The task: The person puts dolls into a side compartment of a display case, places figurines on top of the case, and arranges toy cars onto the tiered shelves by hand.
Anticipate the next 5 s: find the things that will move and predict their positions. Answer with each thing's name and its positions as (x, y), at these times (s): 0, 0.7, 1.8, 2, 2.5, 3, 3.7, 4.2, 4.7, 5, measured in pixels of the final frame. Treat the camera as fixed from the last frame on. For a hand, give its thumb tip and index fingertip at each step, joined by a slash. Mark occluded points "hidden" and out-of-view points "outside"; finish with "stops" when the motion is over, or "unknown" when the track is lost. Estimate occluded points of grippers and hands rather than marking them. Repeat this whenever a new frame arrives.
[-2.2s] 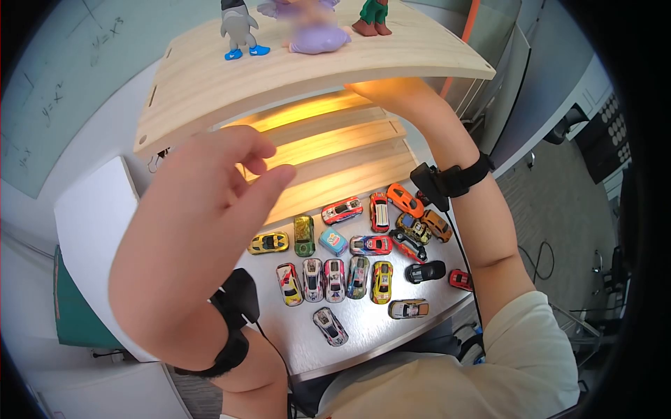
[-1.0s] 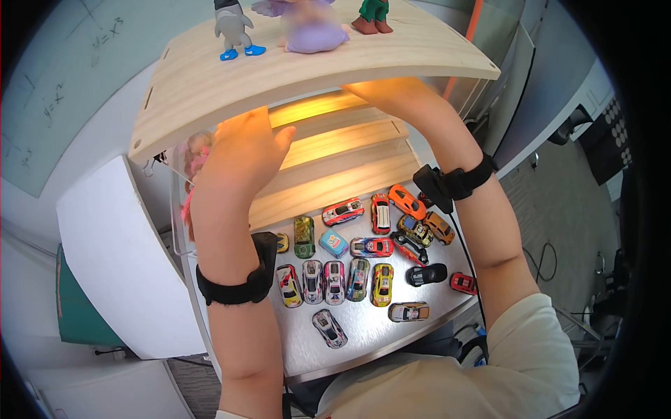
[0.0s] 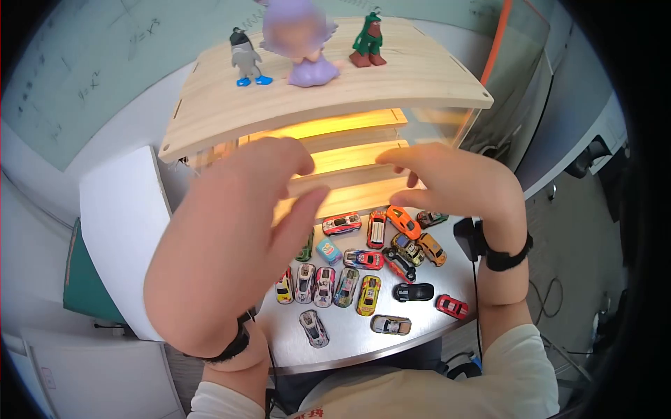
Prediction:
red toy SUV with white roof: (376, 229) hidden hidden hidden hidden (386, 207) (342, 157) (346, 153) (344, 155) (348, 160)
left hand: (300, 196)/(296, 173) (393, 293)/(398, 271) (355, 239)/(347, 199) (361, 239)/(354, 202) (382, 241)/(378, 221) (368, 257)/(361, 248) (346, 182)/(341, 169) (339, 164)/(341, 165) (343, 165)/(336, 152) (340, 167)/(337, 159)
right hand: (397, 193)/(383, 152) (382, 220)/(363, 189) (396, 221)/(379, 207) (382, 230)/(369, 210) (384, 235)/(372, 222) (388, 223)/(365, 206) (359, 176)/(332, 132) (354, 167)/(335, 135) (348, 164)/(348, 153) (344, 173)/(342, 164)

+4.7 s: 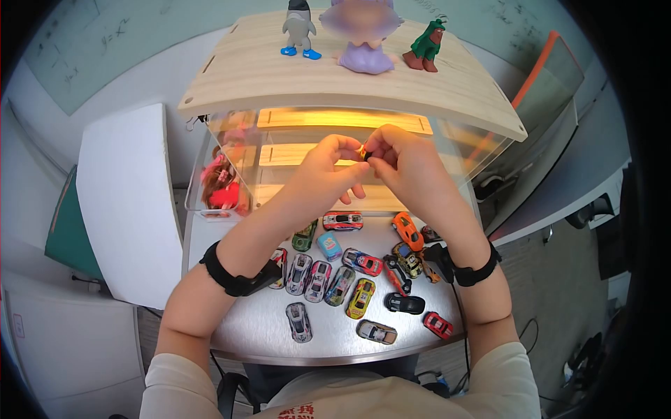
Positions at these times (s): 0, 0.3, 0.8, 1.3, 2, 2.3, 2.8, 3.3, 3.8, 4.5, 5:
red toy SUV with white roof: (364, 153) (366, 158) (350, 138) (301, 116) (305, 116) (308, 110) (308, 105) (296, 113) (299, 112) (301, 119) (301, 119)
red and white toy race car: (343, 221) (343, 221) (343, 221) (343, 221) (343, 221) (343, 221) (343, 221) (343, 221) (343, 221) (343, 221) (360, 237)
left hand: (366, 163)/(359, 148) (361, 163)/(358, 155) (357, 148)/(341, 140) (306, 126)/(287, 120) (305, 137)/(291, 120) (306, 135)/(289, 117) (310, 141)/(313, 114) (313, 154)/(309, 128) (314, 153)/(308, 120) (324, 218)/(322, 205) (320, 218)/(320, 208)
right hand: (370, 162)/(372, 151) (364, 170)/(364, 160) (357, 165)/(352, 144) (367, 164)/(362, 127) (371, 167)/(362, 146) (369, 167)/(363, 151) (373, 166)/(367, 152) (374, 167)/(368, 154) (373, 171)/(366, 158) (376, 227)/(361, 211) (371, 236)/(370, 224)

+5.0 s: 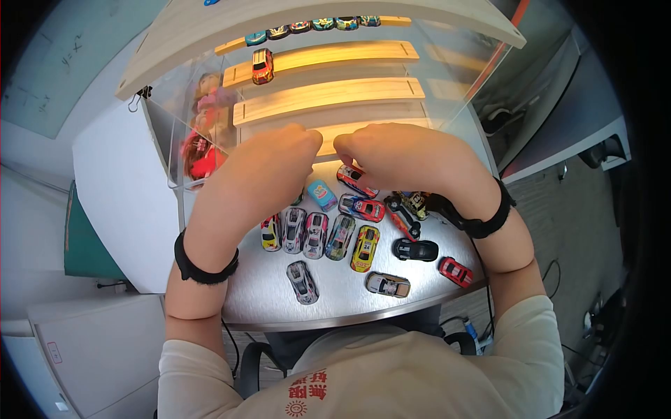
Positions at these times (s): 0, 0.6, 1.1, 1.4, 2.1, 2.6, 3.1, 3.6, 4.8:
red and white toy race car: (356, 181) (352, 175) (343, 137) (328, 99) (326, 94) (309, 81) (312, 70) (321, 65) (295, 59)
left hand: (304, 166)/(302, 156) (327, 180)/(313, 161) (325, 171)/(313, 135) (335, 146)/(301, 72) (322, 119)/(306, 72) (316, 102)/(287, 92) (314, 101)/(296, 94) (326, 113)/(322, 98) (308, 112)/(304, 73)
right hand: (365, 178)/(362, 165) (370, 182)/(358, 156) (354, 143)/(352, 123) (337, 110)/(339, 93) (336, 105)/(327, 67) (340, 102)/(327, 69) (329, 113)/(304, 62) (334, 113)/(315, 58) (325, 125)/(306, 60)

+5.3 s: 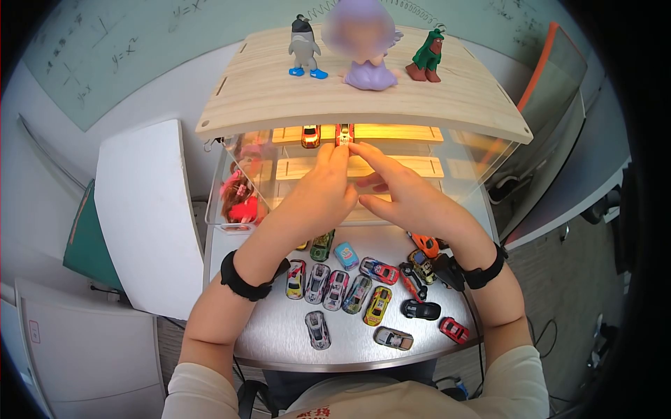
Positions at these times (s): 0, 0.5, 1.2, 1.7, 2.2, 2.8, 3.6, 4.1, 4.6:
red and blue toy race car: (379, 270) (379, 270) (379, 270) (379, 270) (379, 270) (379, 270) (392, 241) (375, 166) (383, 137)
left hand: (348, 187)/(348, 153) (350, 188)/(351, 151) (349, 187)/(346, 149) (345, 182)/(337, 130) (354, 199)/(353, 185) (341, 263)/(352, 241) (371, 251)/(376, 234) (359, 182)/(357, 156) (354, 220)/(337, 200)
right hand: (363, 201)/(350, 142) (365, 198)/(352, 143) (366, 197)/(352, 145) (367, 196)/(354, 146) (377, 181)/(363, 147) (373, 187)/(359, 164) (379, 185)/(370, 169) (380, 179)/(378, 165) (388, 149)/(394, 132)

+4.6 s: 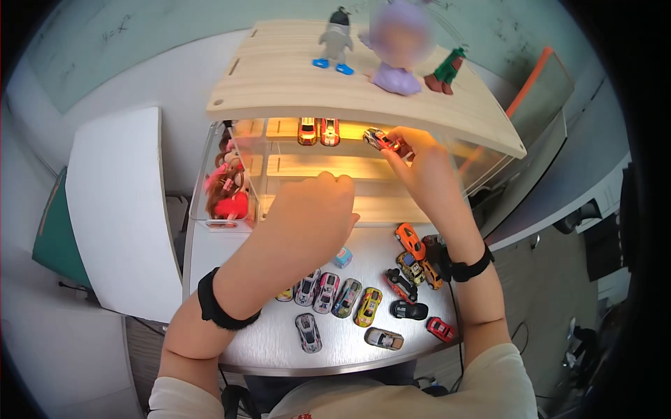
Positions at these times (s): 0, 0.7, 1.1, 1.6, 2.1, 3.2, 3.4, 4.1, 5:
red and blue toy race car: (383, 140) (353, 131) stops
red toy sports car with black windows: (440, 329) (440, 329) (440, 329) (440, 329) (440, 329) (460, 289) (465, 283) (452, 298) (452, 298)
left hand: (352, 221)/(337, 200) (341, 214)/(318, 195) (322, 211)/(297, 187) (317, 184)/(316, 150) (357, 162)/(366, 161) (388, 207)/(399, 208) (388, 205)/(399, 206) unknown
right hand: (387, 153)/(393, 137) (356, 149)/(358, 127) (360, 151)/(358, 126) (409, 198)/(401, 175) (421, 245)/(414, 222) (462, 305)/(459, 288) (457, 308)/(460, 286) (433, 307)/(439, 285) (409, 288)/(410, 275)

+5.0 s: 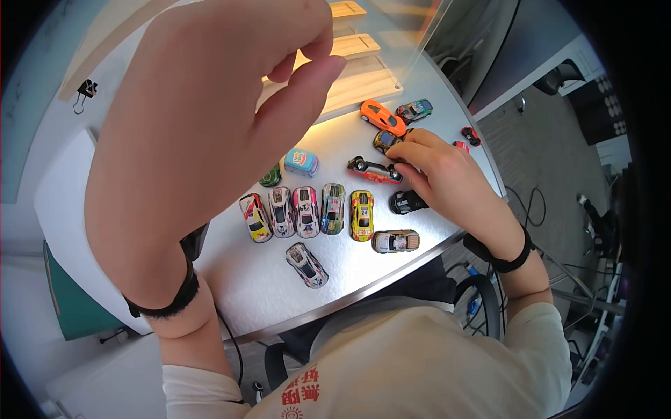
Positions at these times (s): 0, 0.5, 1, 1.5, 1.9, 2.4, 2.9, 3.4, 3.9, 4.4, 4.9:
red toy car with black underside: (375, 171) (374, 176) (382, 85) (320, 61) (313, 24) (281, 23) (277, 23) stops
red toy sports car with black windows: (461, 148) (461, 148) (461, 148) (461, 148) (461, 148) (461, 148) (461, 148) (461, 148) (461, 148) (468, 154) (464, 96)
left hand: (294, 64)/(296, 58) (335, 128)/(318, 102) (385, 121)/(368, 92) (322, 45)/(326, 53) (270, 49)/(261, 39) (256, 60)/(248, 38) (260, 70)/(248, 43) (269, 70)/(255, 32) (286, 67)/(269, 24) (279, 71)/(260, 27) (400, 196)/(404, 112)
right hand: (400, 172)/(395, 156) (399, 187)/(388, 164) (388, 103)/(393, 62) (330, 99)/(304, 22) (322, 51)/(306, 10) (294, 39)/(284, 13) (289, 40)/(281, 17) (336, 37)/(327, 14) (447, 153)/(444, 128) (457, 175)/(459, 140) (419, 161)/(428, 87)

